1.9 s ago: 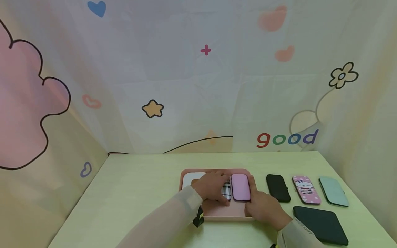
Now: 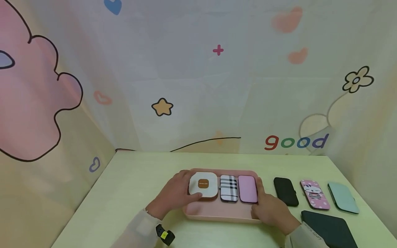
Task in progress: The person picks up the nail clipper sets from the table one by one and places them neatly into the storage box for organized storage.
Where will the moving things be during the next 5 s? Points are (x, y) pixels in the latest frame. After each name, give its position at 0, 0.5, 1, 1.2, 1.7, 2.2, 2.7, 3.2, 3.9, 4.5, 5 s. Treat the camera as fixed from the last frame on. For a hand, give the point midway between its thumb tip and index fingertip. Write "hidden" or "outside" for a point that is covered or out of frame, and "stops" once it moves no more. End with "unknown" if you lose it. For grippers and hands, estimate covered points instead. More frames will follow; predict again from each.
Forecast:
large dark green case: (329, 229) (329, 229) (329, 229) (329, 229) (329, 229) (329, 229) hidden hidden (296, 210) (257, 193) (230, 184)
left hand: (201, 179) (197, 183) (191, 183) stops
right hand: (254, 188) (253, 188) (253, 188) (253, 188) (257, 190) (299, 214) unknown

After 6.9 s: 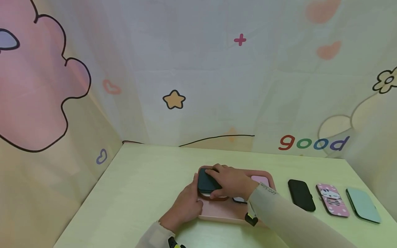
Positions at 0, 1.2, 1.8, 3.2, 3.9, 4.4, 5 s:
small black case: (301, 195) (301, 195) (301, 195) (300, 195) (301, 197) (300, 193) (296, 188)
right hand: (208, 179) (248, 168) (275, 173) (290, 192) (288, 195) (287, 191) (283, 185)

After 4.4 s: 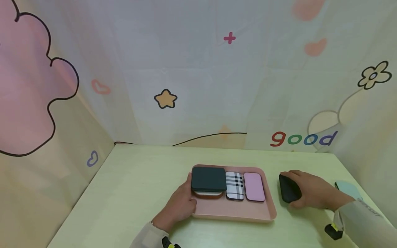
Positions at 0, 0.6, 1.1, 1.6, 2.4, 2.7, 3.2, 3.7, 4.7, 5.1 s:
small black case: (290, 188) (285, 183) (274, 181) (253, 179) (239, 182) (237, 183) stops
right hand: (279, 186) (275, 181) (265, 179) (245, 178) (233, 181) (230, 181) (228, 181) (228, 183) (232, 185) (240, 180)

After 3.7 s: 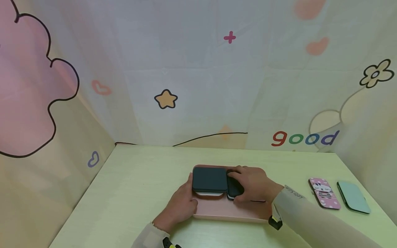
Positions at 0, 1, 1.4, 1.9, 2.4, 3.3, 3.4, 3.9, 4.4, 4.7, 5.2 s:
pink cartoon cat case: (324, 193) (324, 193) (324, 193) (324, 193) (324, 193) (324, 191) (324, 191) (323, 191) (313, 189) (307, 185) (301, 183)
right hand: (229, 183) (233, 185) (241, 180) (261, 174) (276, 182) (303, 187) (305, 187) (305, 185) (295, 186) (289, 182) (283, 179)

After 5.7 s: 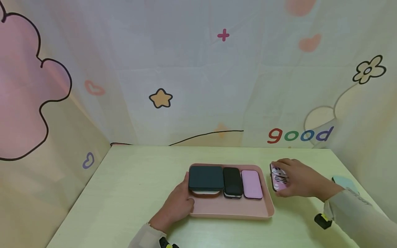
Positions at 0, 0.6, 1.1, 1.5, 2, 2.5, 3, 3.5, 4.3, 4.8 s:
pink cartoon cat case: (280, 178) (259, 179) (252, 183) stops
right hand: (269, 174) (250, 176) (242, 180) (241, 180) (241, 182) (244, 183) (244, 182) (244, 183) (263, 177) (286, 181)

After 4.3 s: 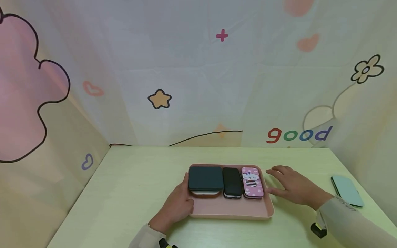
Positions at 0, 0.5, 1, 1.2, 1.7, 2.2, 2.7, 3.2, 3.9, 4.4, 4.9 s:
mint green case: (347, 190) (347, 190) (347, 190) (347, 190) (347, 190) (341, 187) (337, 187) (323, 188) (306, 184) (295, 180) (280, 175)
right hand: (262, 177) (285, 180) (308, 180) (315, 179) (324, 182) (330, 186) (327, 183) (314, 186) (297, 183) (286, 179) (271, 173)

